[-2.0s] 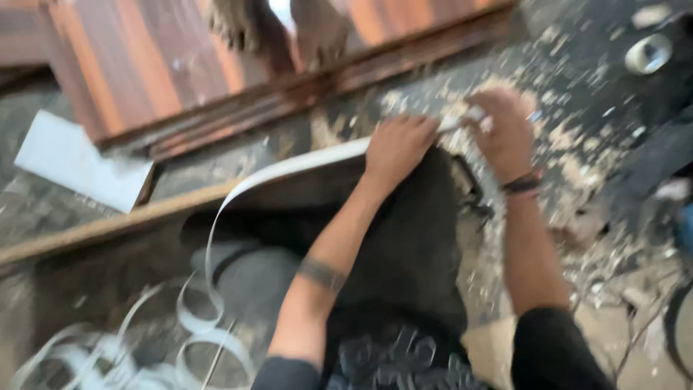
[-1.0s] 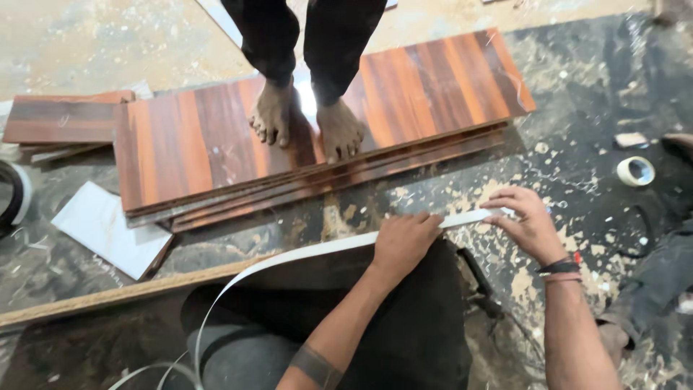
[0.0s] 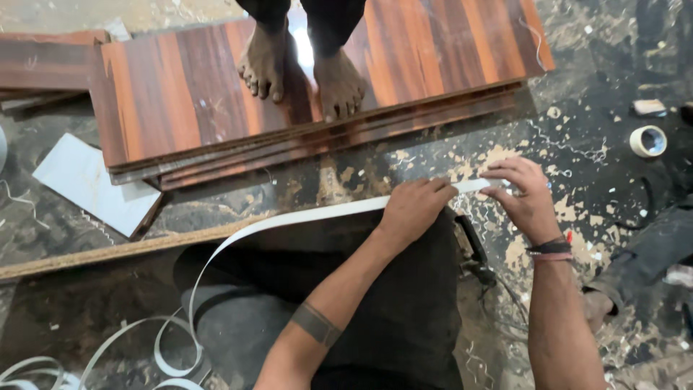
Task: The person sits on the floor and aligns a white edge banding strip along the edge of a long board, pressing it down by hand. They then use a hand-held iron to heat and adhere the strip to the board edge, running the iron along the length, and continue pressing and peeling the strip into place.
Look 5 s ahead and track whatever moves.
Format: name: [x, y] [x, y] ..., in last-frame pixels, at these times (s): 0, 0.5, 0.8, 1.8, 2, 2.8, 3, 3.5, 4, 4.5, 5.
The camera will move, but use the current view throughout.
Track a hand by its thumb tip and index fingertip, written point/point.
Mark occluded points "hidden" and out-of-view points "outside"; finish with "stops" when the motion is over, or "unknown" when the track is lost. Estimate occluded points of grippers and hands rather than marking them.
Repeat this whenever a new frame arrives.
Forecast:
long wood-grain board: [227, 244] [241, 241] [241, 238] [245, 241] [242, 241] [232, 237] [236, 234] [238, 234] [237, 236] [227, 239] [243, 236]
left hand: [442, 200]/[451, 193] [444, 203]/[457, 191] [443, 204]/[457, 190] [442, 202]/[455, 188] [441, 202]/[453, 190] [441, 199]/[452, 188] [438, 200]/[449, 188] [440, 201]/[450, 186] [437, 200]/[448, 187] [427, 207]/[429, 185] unknown
right hand: [482, 191]/[487, 172] [462, 225]/[472, 218] [435, 225]/[438, 221] [428, 226]/[435, 212] [425, 225]/[433, 214] [421, 225]/[429, 214] [424, 222]/[431, 210] [423, 225]/[431, 213] [443, 223]/[444, 218] [442, 189]/[443, 176] [448, 190]/[447, 183]

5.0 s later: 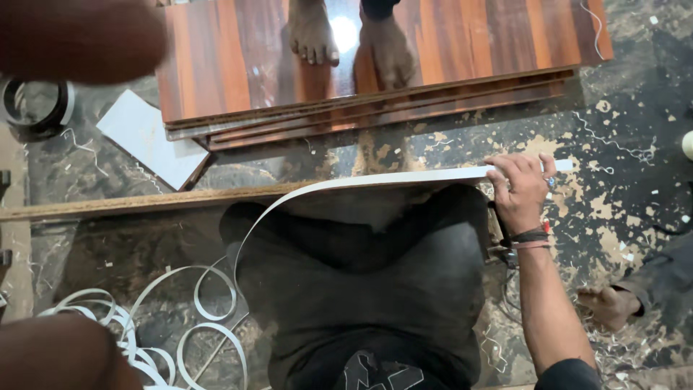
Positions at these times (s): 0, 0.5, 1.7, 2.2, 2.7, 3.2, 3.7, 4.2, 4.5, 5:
white edge banding strip: [330, 184] [336, 181] [322, 184] [327, 152] [329, 154] [312, 128] [305, 121] [304, 129] [305, 131] [292, 136]
long wood-grain board: [281, 197] [288, 194] [279, 197] [277, 181] [279, 181] [273, 163] [265, 160] [266, 165] [273, 168] [276, 169]
right hand: [487, 170]/[486, 163] [490, 167]/[490, 159] [489, 168]/[489, 160] [458, 132]/[460, 129] [429, 178]/[435, 145] [424, 129]/[429, 114] [410, 126]/[417, 110] [480, 95]/[474, 82] [478, 112]/[472, 105] [470, 133]/[466, 112]

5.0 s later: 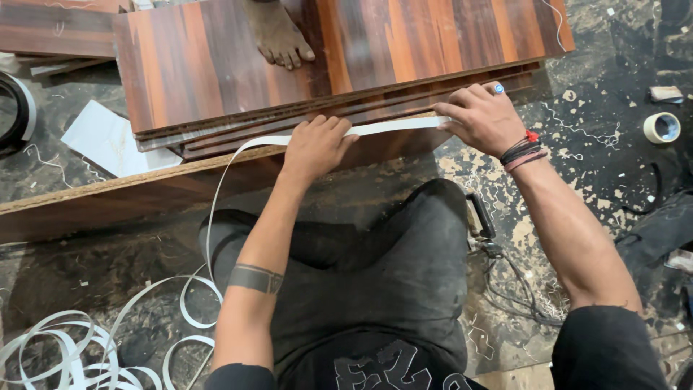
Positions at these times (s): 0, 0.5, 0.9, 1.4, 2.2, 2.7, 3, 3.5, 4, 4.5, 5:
white edge banding strip: [269, 140] [270, 143] [268, 143] [270, 148] [267, 149] [266, 149] [276, 153] [311, 157] [314, 153] [313, 154] [320, 153]
long wood-grain board: [254, 173] [251, 173] [245, 177] [245, 180] [246, 179] [254, 177] [258, 178] [277, 183] [278, 180] [282, 184] [294, 181]
left hand: [355, 139]/[344, 131] [358, 141]/[348, 133] [358, 141]/[348, 131] [360, 146]/[349, 140] [359, 146]/[347, 141] [354, 149]/[344, 142] [365, 149]/[376, 117] [435, 141]/[439, 134] stops
right hand: [441, 128]/[437, 108] [461, 116]/[450, 103] [457, 119]/[445, 104] [468, 120]/[455, 110] [461, 121]/[453, 111] [457, 132]/[447, 113] [458, 131]/[446, 116] [469, 129]/[471, 96] [473, 200]/[476, 195] [467, 190]/[469, 202] [474, 216]/[495, 211]

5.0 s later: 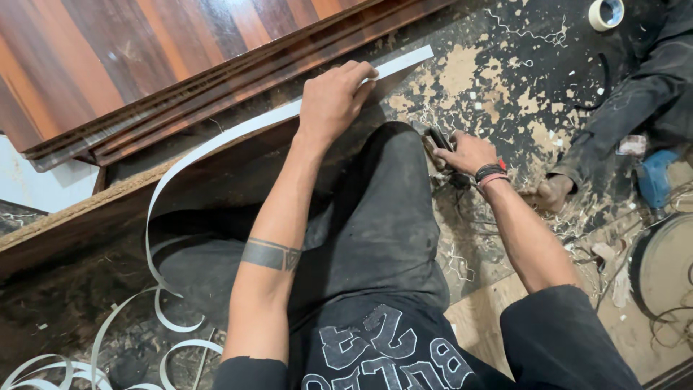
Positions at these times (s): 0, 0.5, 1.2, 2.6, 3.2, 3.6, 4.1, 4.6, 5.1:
white edge banding strip: [244, 128] [243, 128] [244, 128] [226, 132] [182, 144] [180, 149] [180, 146] [224, 128] [174, 147]
long wood-grain board: [222, 168] [221, 168] [220, 169] [209, 168] [184, 169] [185, 170] [185, 169] [124, 193] [169, 172]
metal iron with black handle: [440, 152] [441, 151] [437, 152] [414, 48] [301, 82] [340, 62] [395, 43] [200, 123] [149, 143]
left hand: [373, 84]/[370, 77] [373, 82]/[370, 76] [372, 84]/[368, 78] [365, 80]/[359, 75] [280, 111]/[270, 109] [272, 117]/[264, 115] [270, 115]/[261, 114] [217, 139]/[203, 132] [168, 158]/[151, 148]
right hand: [432, 152]/[452, 141] [455, 175]/[468, 157] [438, 145]/[445, 137] outside [309, 27]/[334, 20] [355, 21]/[367, 2] outside [218, 65]/[239, 49] [166, 83]/[186, 63]

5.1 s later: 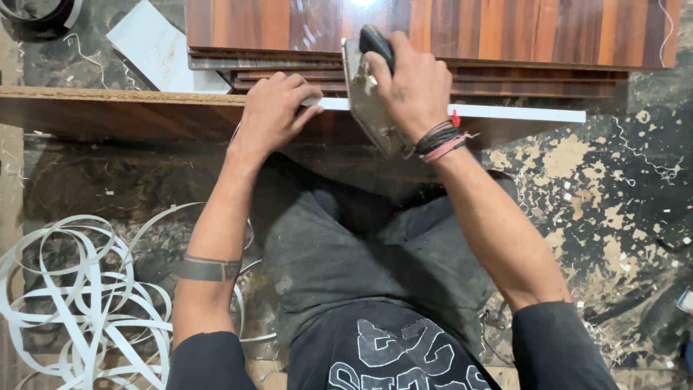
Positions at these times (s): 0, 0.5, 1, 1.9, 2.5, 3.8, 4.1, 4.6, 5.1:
metal iron with black handle: [375, 93] [411, 100] [591, 103] [392, 96] [591, 106] [586, 111] [561, 177] [527, 218] [527, 218]
left hand: [320, 110]/[314, 96] [318, 113]/[312, 100] [316, 112]/[310, 100] [308, 114]/[305, 101] [306, 113]/[303, 100] [303, 118]/[300, 102] stops
right hand: [368, 54]/[387, 45] [409, 66]/[427, 56] [625, 71]/[635, 74] [384, 69]/[398, 53] [627, 77]/[636, 73] [615, 84]/[631, 76] [568, 157]/[572, 159] [555, 154]/[565, 144] [545, 122]/[550, 113]

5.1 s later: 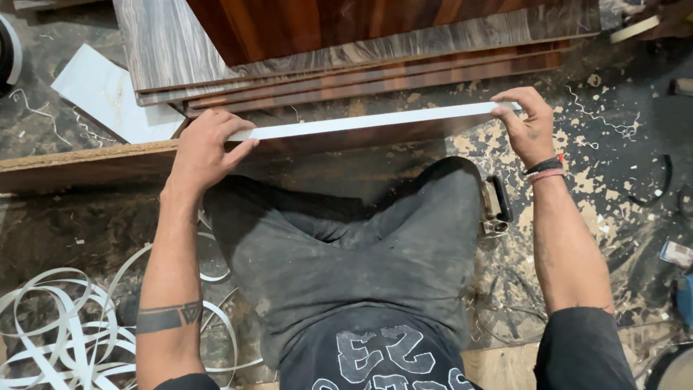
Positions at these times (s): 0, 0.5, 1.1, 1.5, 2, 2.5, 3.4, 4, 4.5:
right hand: [494, 109]/[497, 100] [487, 73]/[480, 91] [297, 113]/[296, 101] [492, 67]/[482, 85] [285, 134]/[274, 93] [421, 87]/[427, 51] [451, 82]/[456, 60] [403, 79]/[411, 82] [531, 53]/[484, 75]

